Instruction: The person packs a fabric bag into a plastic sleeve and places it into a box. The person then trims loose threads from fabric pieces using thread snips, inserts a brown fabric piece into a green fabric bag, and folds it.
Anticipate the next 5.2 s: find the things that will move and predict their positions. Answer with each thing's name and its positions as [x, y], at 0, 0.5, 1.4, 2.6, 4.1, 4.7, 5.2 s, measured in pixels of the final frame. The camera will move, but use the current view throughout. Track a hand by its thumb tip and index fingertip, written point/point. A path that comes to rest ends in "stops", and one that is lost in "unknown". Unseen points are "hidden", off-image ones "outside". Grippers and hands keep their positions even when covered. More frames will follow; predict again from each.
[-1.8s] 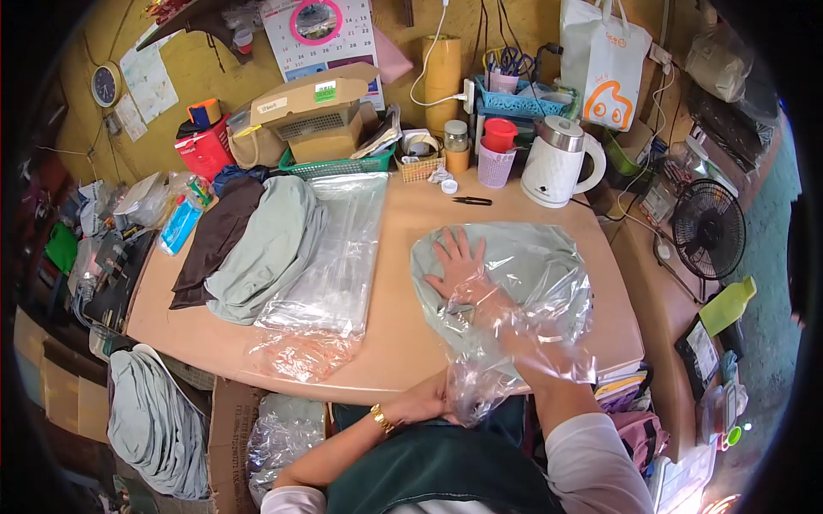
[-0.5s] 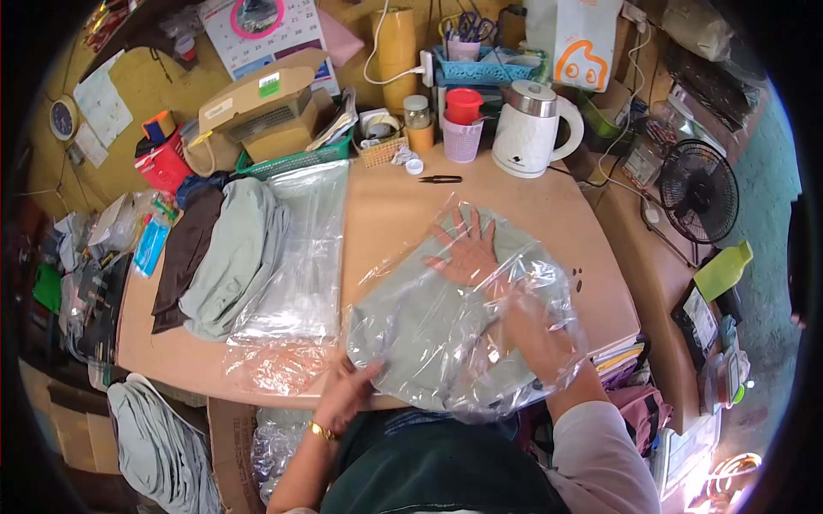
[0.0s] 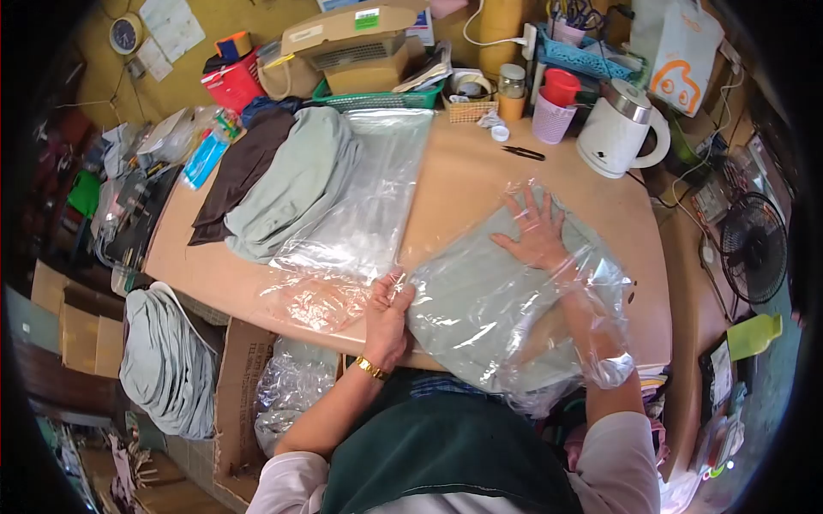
pale green fabric shoulder bag: [502, 302] [508, 310] [462, 223] [404, 267] [390, 257] [400, 269] [403, 276]
clear plastic sleeve: [517, 302] [524, 301] [473, 234] [457, 275] [446, 265] [453, 276] [443, 299]
left hand: [410, 285]/[404, 271] [429, 294]/[427, 304] [384, 201]/[384, 214] [416, 327]/[403, 274] [569, 258]/[573, 234] [388, 292]/[367, 250] [371, 243]/[348, 250]
right hand: [495, 240]/[509, 197] [499, 248]/[514, 201] [511, 287]/[510, 277] [573, 272]/[555, 275] [411, 256]/[406, 220] [422, 256]/[421, 203] [411, 389]/[395, 374]

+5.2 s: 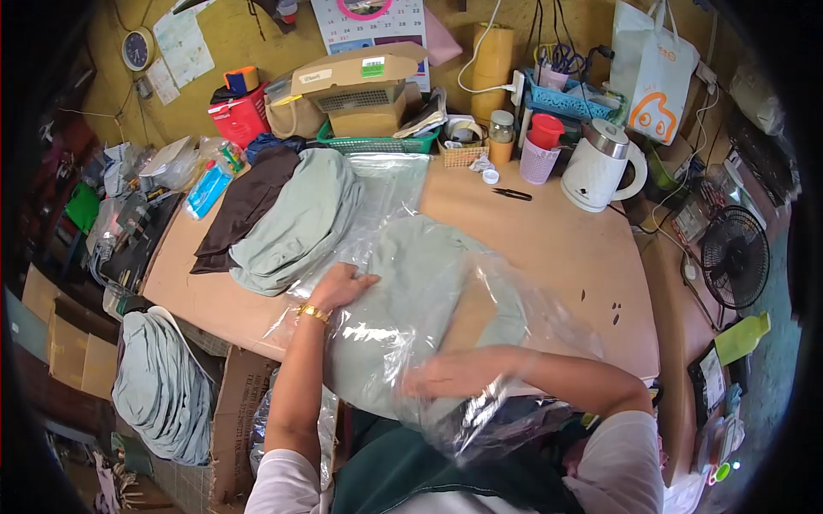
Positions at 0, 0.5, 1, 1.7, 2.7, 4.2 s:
pale green fabric shoulder bag: [405, 308] [387, 300] [393, 291] [424, 271] [365, 331] [365, 331]
clear plastic sleeve: [444, 328] [460, 297] [445, 285] [443, 210] [384, 325] [392, 331]
left hand: [375, 279]/[353, 285] [331, 288]/[301, 258] [455, 324]/[431, 281] [369, 311]/[335, 286] [451, 294]/[455, 247] [236, 272]/[236, 261]
right hand: [419, 406]/[402, 396] [595, 339]/[597, 341] [512, 260]/[526, 234] [470, 39]/[475, 6] [439, 275]/[442, 266] [593, 296]/[601, 296]

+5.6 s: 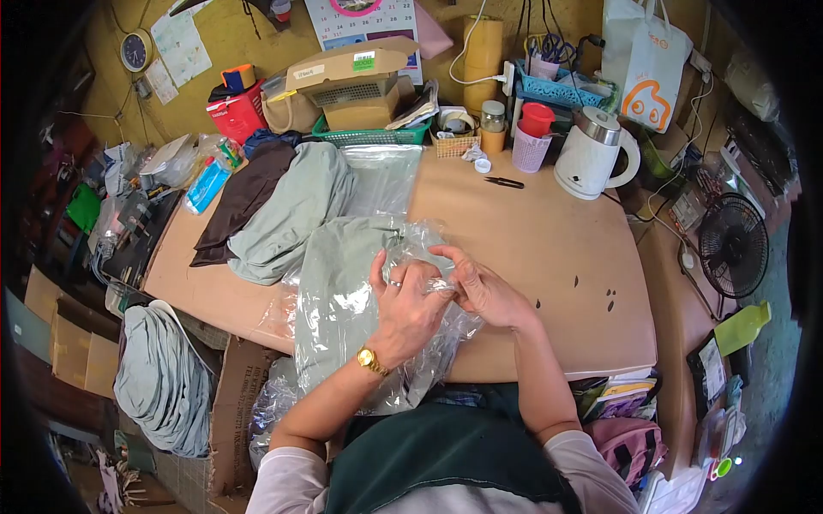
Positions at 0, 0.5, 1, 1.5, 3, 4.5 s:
left hand: [439, 294]/[452, 289] [444, 319]/[437, 320] [457, 307]/[450, 282] [432, 295]/[434, 288] [450, 316]/[450, 307] [458, 312]/[464, 306]
right hand: [461, 261]/[439, 254] [503, 249]/[495, 237] [455, 279]/[450, 281] [459, 314]/[463, 298] [458, 297]/[460, 292] [468, 292]/[469, 301]

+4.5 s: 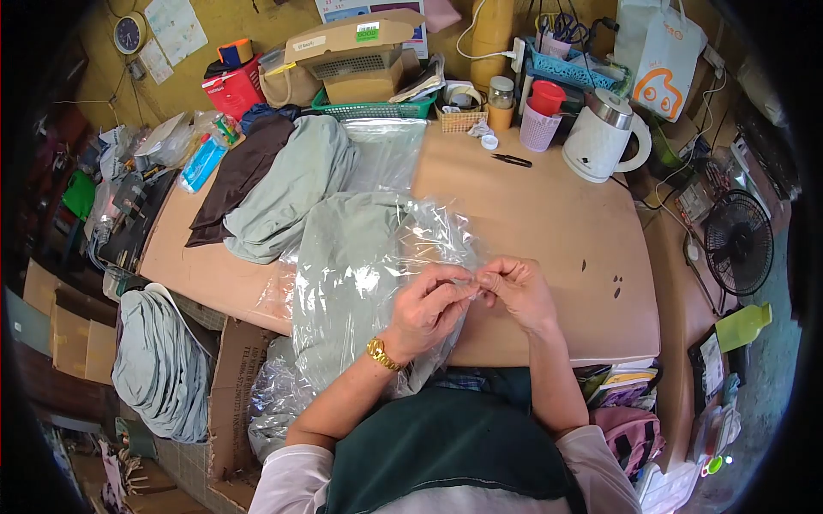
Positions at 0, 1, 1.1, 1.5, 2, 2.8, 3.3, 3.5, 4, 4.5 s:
pale green fabric shoulder bag: [354, 283] [517, 219] [504, 251] [485, 263] [480, 260] [479, 260] [487, 262] [484, 268] [485, 273] [477, 262]
clear plastic sleeve: [379, 285] [435, 199] [444, 248] [420, 267] [413, 269] [405, 269] [405, 266] [412, 270] [426, 275] [396, 287]
left hand: [467, 295]/[475, 289] [300, 160]/[293, 135] [335, 262]/[328, 244] [332, 219]/[342, 234] [323, 290]/[331, 307] [372, 306]/[358, 310] [329, 307]/[327, 292] [313, 325]/[304, 324] [354, 270]/[335, 240] [326, 296]/[283, 272]
right hand: [478, 274]/[478, 283] [567, 240]/[562, 201] [567, 260]/[571, 229] [438, 214]/[447, 205] [447, 207]/[455, 198] [450, 201]/[459, 197] [451, 202]/[459, 198] [448, 204]/[458, 199] [472, 239]/[485, 214] [396, 284]/[396, 258]

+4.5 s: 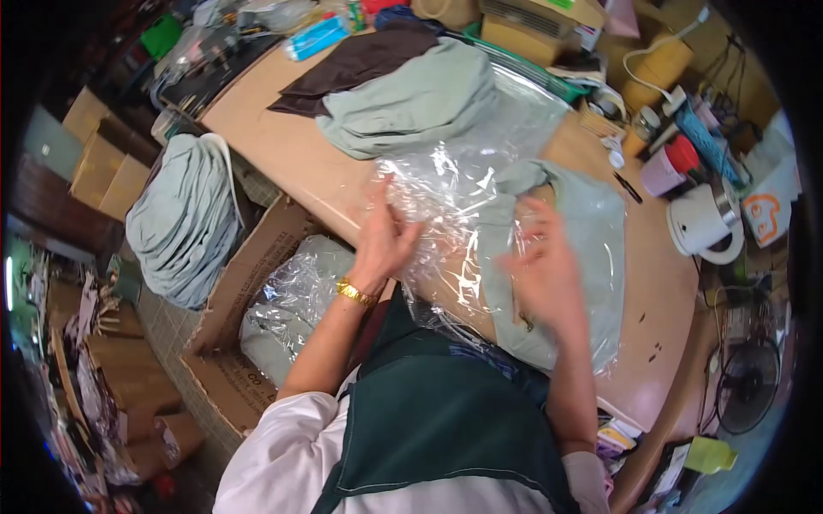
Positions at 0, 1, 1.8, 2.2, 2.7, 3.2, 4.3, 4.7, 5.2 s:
pale green fabric shoulder bag: [566, 263] [148, 365] [236, 327] [321, 313] stops
clear plastic sleeve: [502, 251] [251, 324] [297, 319] [321, 309] stops
black thread snips: [628, 188] hidden hidden hidden [622, 182] [622, 197] [591, 306] [591, 307] [595, 300]
green fabric bag with brown lining pulled out: [392, 90] [392, 90] [392, 90] [392, 90] [392, 90] [399, 92] [544, 275] stops
stack of green bags with brown linings: hidden hidden hidden hidden hidden [377, 132] [393, 94] [364, 66] [388, 97]
left hand: [423, 223]/[387, 177] [225, 369]/[225, 373] [327, 314]/[305, 288] [322, 322]/[315, 296] [322, 179]/[322, 171] [389, 91]/[384, 97] [364, 154]/[367, 124] [305, 79]/[300, 97] [321, 111]/[313, 84]
right hand: [517, 250]/[527, 226] [315, 259]/[303, 249] [349, 312]/[347, 307] [322, 322]/[317, 319] [615, 192]/[628, 181] [621, 206]/[627, 204] [586, 307]/[593, 289] stops

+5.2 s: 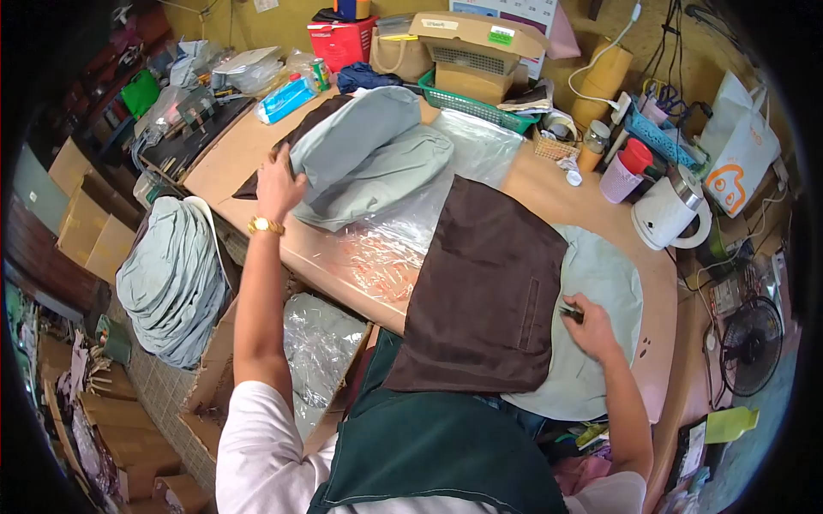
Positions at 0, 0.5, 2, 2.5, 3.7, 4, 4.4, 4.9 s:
black thread snips: [571, 311] [578, 298] [497, 225] [497, 255] [530, 245] [535, 246] [563, 246] [567, 251]
green fabric bag with brown lining pulled out: [521, 298] [531, 307] [547, 321] [541, 325] stops
left hand: [296, 172]/[286, 147] [311, 394]/[292, 401] [453, 236]/[436, 209] [439, 226]/[452, 228] [491, 224]/[499, 240] [503, 230]/[506, 247] [501, 238]/[505, 252] [518, 236]/[517, 233]
right hand: [565, 318]/[568, 301] [575, 302]/[575, 284] [482, 228]/[488, 226] [489, 245]/[495, 246] [530, 267]/[546, 240] [541, 257]/[553, 269] [532, 249]/[539, 246] [536, 245]/[540, 262]

